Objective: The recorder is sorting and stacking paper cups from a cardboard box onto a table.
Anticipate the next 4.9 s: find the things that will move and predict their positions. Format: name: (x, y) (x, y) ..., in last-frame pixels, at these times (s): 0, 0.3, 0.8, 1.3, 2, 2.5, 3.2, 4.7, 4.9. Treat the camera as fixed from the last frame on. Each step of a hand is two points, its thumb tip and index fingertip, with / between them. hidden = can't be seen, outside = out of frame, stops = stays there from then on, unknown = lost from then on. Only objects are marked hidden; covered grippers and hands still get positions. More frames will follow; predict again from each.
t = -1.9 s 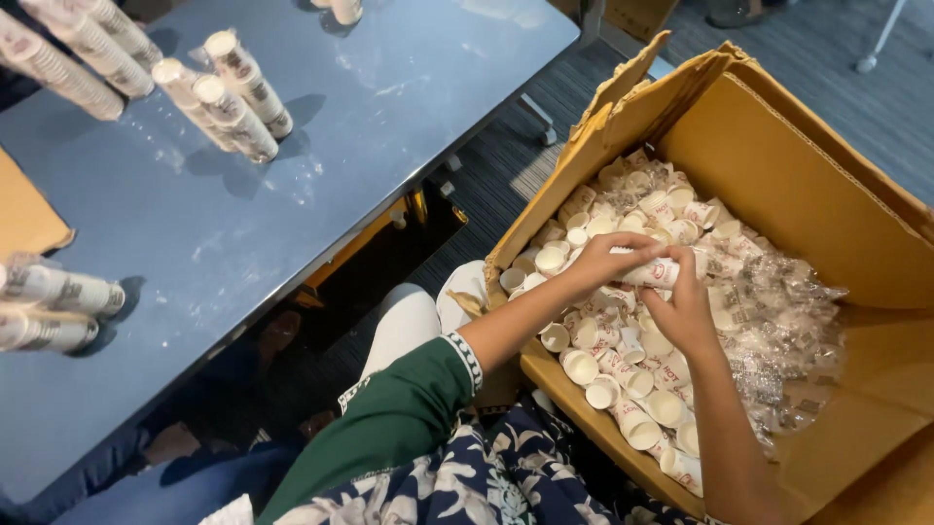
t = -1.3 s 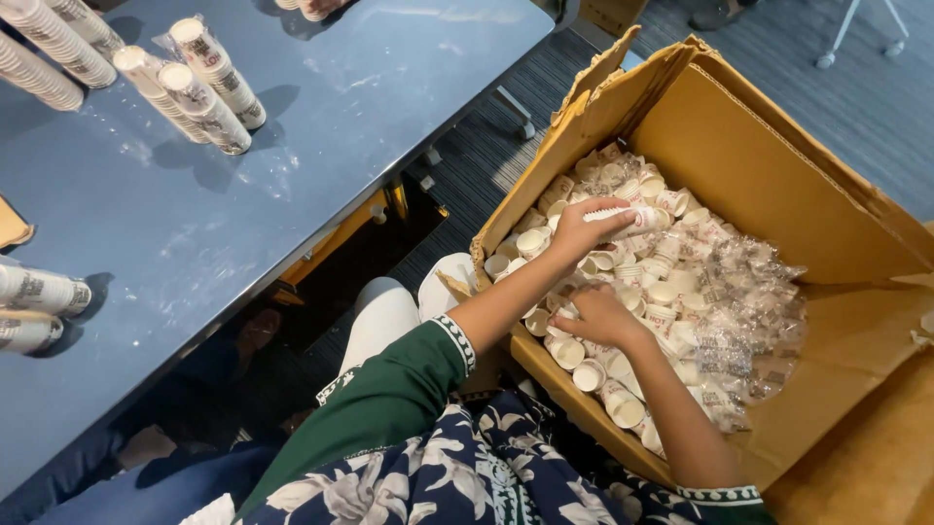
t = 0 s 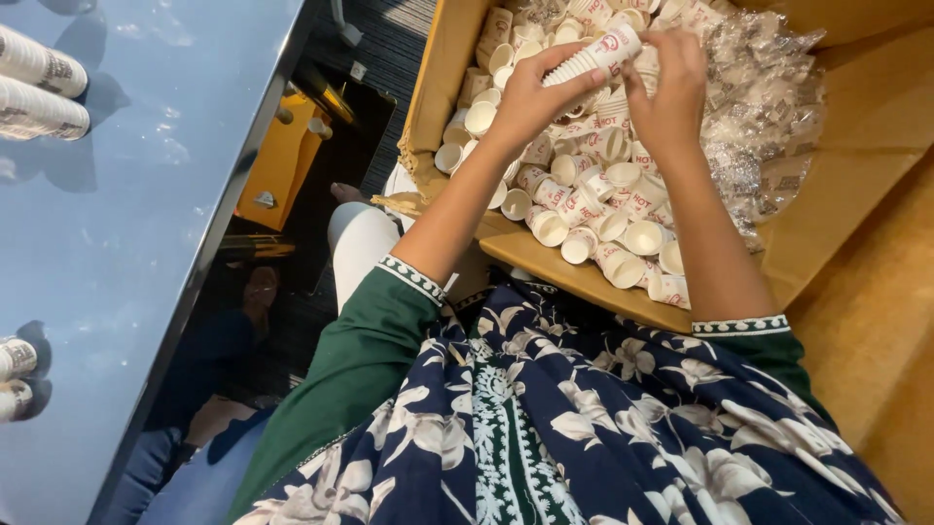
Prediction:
stack of white paper cups: (591, 60) (605, 78) (607, 73) (579, 51) (575, 77) (574, 93) (587, 97) (584, 91) (570, 81)
left hand: (600, 75)/(597, 51) (609, 98)/(602, 60) (610, 88)/(604, 70) (601, 57)/(595, 63) (582, 74)/(579, 86) (595, 84)/(594, 87) (604, 92)/(602, 98) (593, 63)/(605, 80) (580, 44)/(593, 60)
right hand: (630, 76)/(652, 27) (607, 115)/(606, 92) (635, 73)/(660, 16) (630, 54)/outside (624, 99)/(641, 37) (644, 63)/outside (637, 77)/(647, 73) (647, 34)/(624, 15) (618, 96)/(627, 80)

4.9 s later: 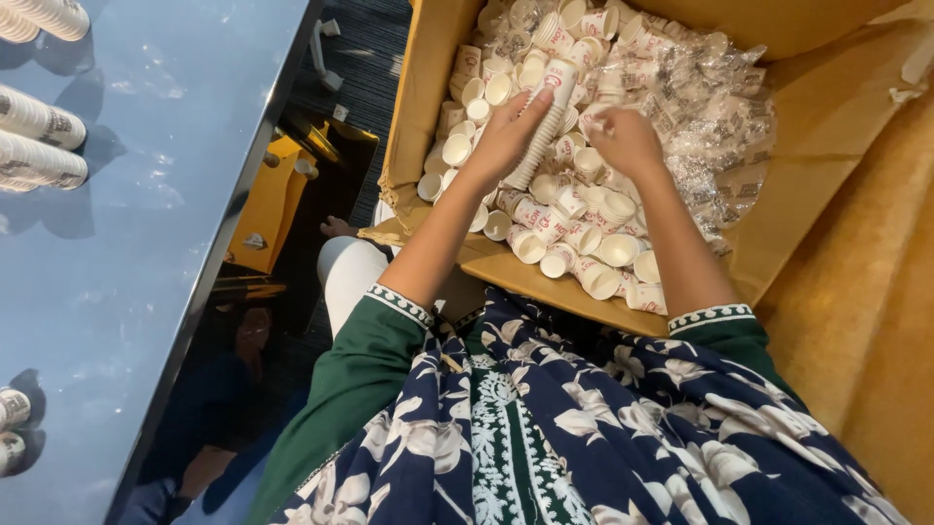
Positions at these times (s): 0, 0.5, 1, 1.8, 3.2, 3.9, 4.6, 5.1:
stack of white paper cups: (541, 122) (549, 152) (530, 113) (533, 133) (552, 127) (544, 121) (543, 133) (519, 108)
clear plastic sleeve: hidden hidden hidden hidden (636, 84) (615, 84) (604, 59) (567, 110)
left hand: (546, 90)/(561, 103) (568, 130)/(557, 149) (540, 94)/(541, 106) (533, 103)/(546, 118) (552, 96)/(568, 100) (535, 87)/(562, 109) (541, 100)/(558, 133) (504, 82)/(532, 88)
right hand: (590, 132)/(597, 117) (585, 98)/(594, 96) (606, 85)/(616, 85) (607, 20)/(582, 34) (647, 62)/(659, 74) (579, 105)/(578, 96) (595, 78)/(594, 70) (576, 102)/(575, 102)

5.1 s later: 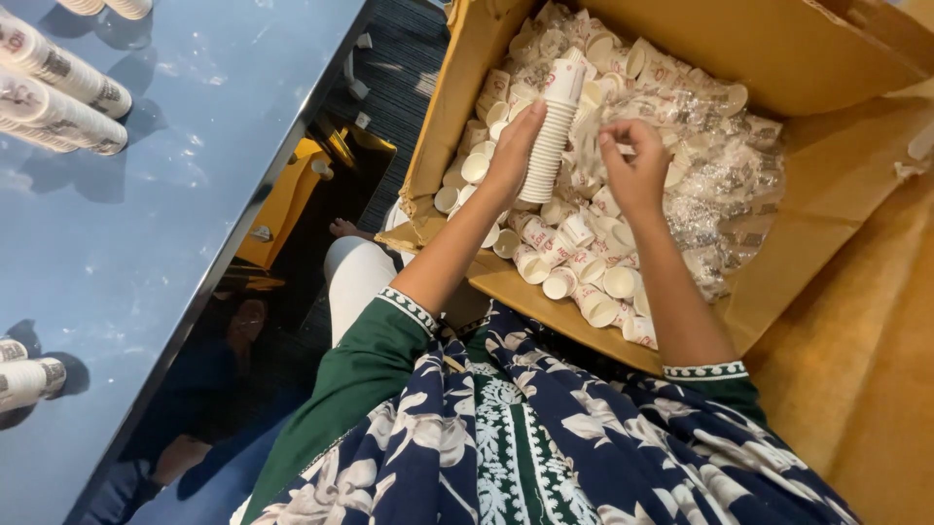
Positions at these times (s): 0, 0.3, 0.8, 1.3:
stack of white paper cups: (552, 131) (542, 97) (334, 57) (124, 137)
clear plastic sleeve: (595, 139) (578, 155) (572, 151) (551, 46)
left hand: (542, 105)/(565, 114) (527, 72)/(550, 65) (353, 89)/(303, 41) (149, 142)/(83, 134)
right hand: (605, 132)/(604, 132) (579, 152)/(580, 147) (585, 133)/(588, 128) (575, 25)/(577, 29)

